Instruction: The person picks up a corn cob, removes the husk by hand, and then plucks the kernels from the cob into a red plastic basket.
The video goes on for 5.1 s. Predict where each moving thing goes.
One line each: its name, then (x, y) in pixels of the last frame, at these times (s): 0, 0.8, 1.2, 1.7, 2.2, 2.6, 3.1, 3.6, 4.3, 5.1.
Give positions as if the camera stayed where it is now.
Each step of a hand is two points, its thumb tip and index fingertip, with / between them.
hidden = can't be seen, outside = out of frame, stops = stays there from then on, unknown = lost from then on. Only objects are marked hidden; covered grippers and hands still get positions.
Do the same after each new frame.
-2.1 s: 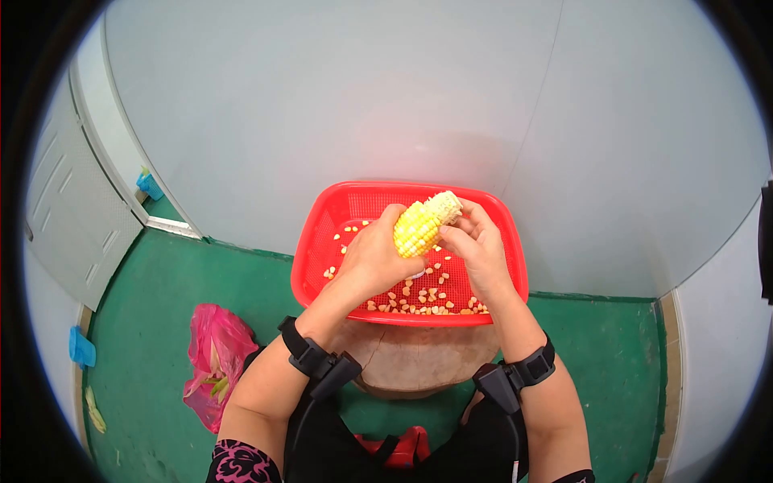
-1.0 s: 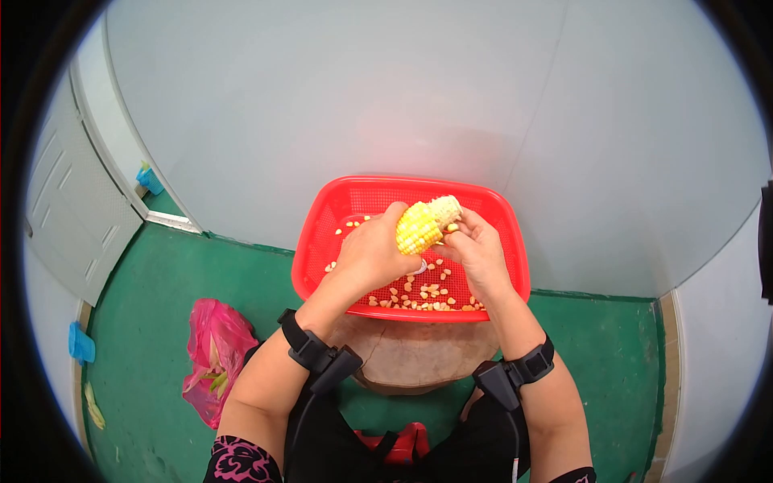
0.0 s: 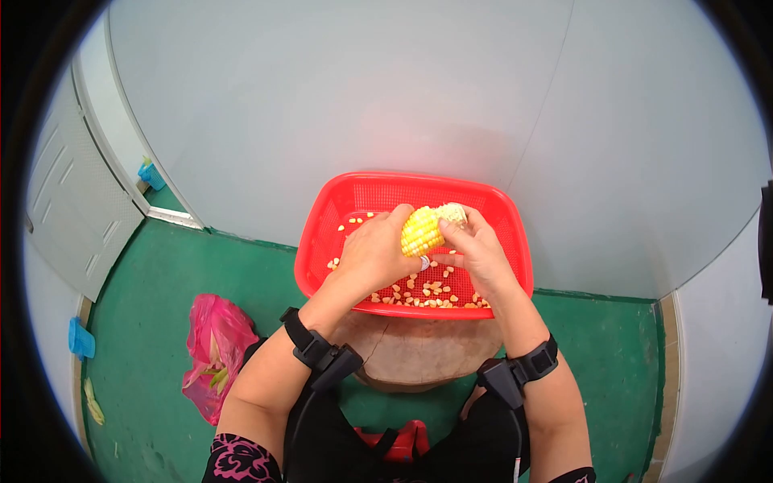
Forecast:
yellow corn cob: (408, 238) (406, 253) (405, 249) (407, 248) (407, 251) (401, 257) (405, 249) (400, 249) (398, 250) (401, 239)
left hand: (413, 260)/(408, 216) (409, 272)/(420, 227) (406, 267)/(416, 222) (410, 265)/(419, 220) (409, 272)/(418, 226) (402, 279)/(417, 232) (408, 268)/(417, 224) (398, 265)/(417, 223) (398, 266)/(413, 225) (401, 250)/(417, 214)
right hand: (446, 218)/(442, 208) (460, 211)/(450, 225) (440, 227)/(438, 227) (449, 224)/(442, 226) (450, 225)/(447, 226) (442, 241)/(432, 231) (450, 228)/(443, 223) (449, 235)/(448, 233) (445, 242)/(445, 235) (443, 226)/(442, 233)

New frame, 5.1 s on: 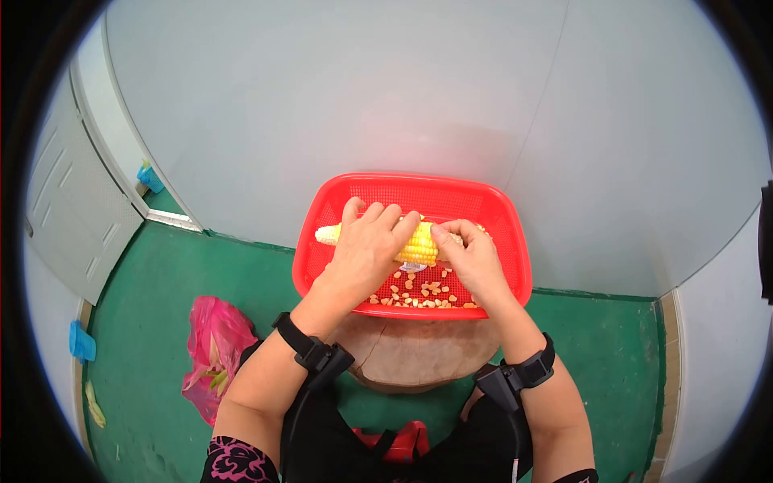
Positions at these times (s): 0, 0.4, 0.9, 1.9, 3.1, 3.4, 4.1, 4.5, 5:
left hand: (397, 251)/(413, 215) (400, 260)/(412, 219) (401, 260)/(411, 219) (392, 250)/(402, 214) (398, 253)/(404, 218) (392, 247)/(405, 213) (398, 261)/(404, 221) (405, 265)/(410, 224) (394, 256)/(396, 217)
right hand: (439, 227)/(439, 234) (448, 223)/(441, 227) (445, 228)/(436, 230) (446, 247)/(442, 236) (427, 254)/(443, 232) (433, 232)/(440, 219) (431, 230)/(433, 224) (444, 229)/(444, 223) (445, 244)/(437, 224)

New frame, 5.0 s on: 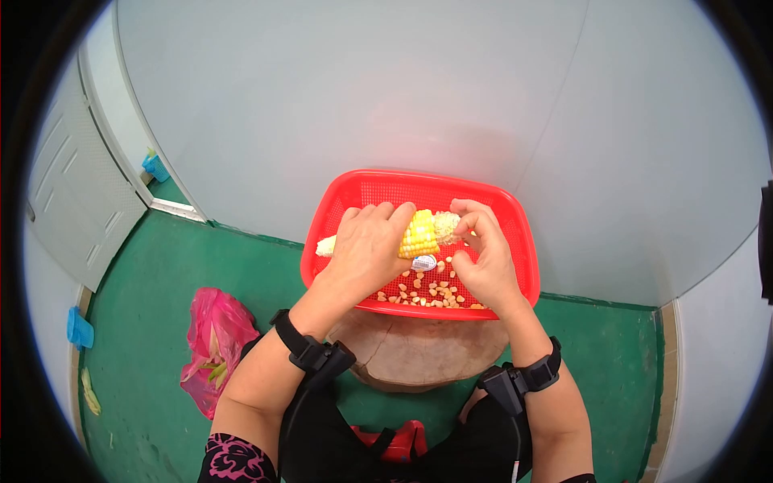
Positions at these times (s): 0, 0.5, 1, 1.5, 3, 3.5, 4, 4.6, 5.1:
yellow corn cob: (395, 235) (405, 241) (395, 237) (409, 239) stops
left hand: (405, 254)/(409, 215) (409, 257)/(423, 217) (405, 255)/(409, 216) (415, 265)/(406, 226) (422, 263)/(414, 232) (421, 261)/(409, 228) (425, 262)/(417, 229) stops
right hand: (457, 244)/(451, 224) (450, 226)/(450, 227) (450, 242)/(446, 236) (444, 241)/(449, 210) (442, 237)/(440, 223) (450, 234)/(456, 217) (447, 232)/(456, 202) (450, 233)/(447, 213) (453, 232)/(451, 208)

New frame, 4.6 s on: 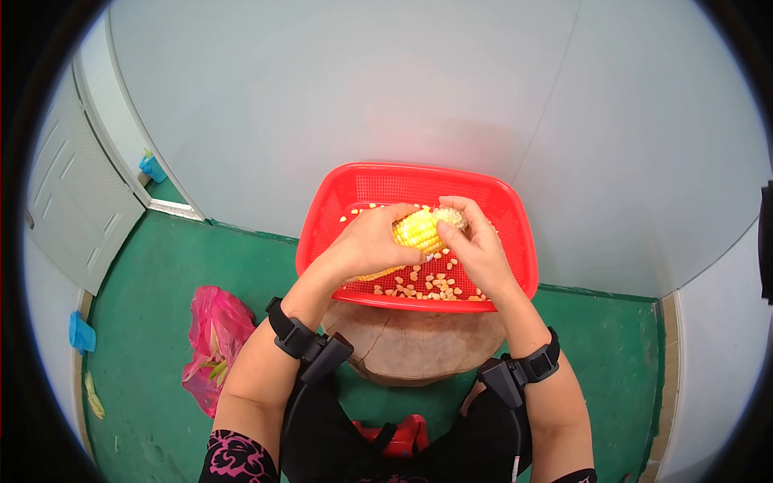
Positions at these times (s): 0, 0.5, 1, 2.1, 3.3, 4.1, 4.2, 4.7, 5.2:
yellow corn cob: (406, 238) (406, 236) (411, 240) (403, 233) (421, 231) (414, 227) stops
left hand: (418, 259)/(415, 218) (417, 258)/(415, 216) (423, 257)/(420, 228) (426, 246)/(418, 208) (438, 238)/(438, 197) (428, 227)/(432, 199) (427, 228)/(434, 199) (430, 229)/(431, 193) (423, 222)/(421, 201)
right hand: (444, 225)/(441, 205) (448, 224)/(446, 199) (448, 217)/(453, 202) (449, 215)/(452, 187) (469, 204)/(461, 197) (459, 202)/(449, 188) (455, 205)/(447, 188) (460, 200)/(447, 189) (459, 209)/(447, 190)

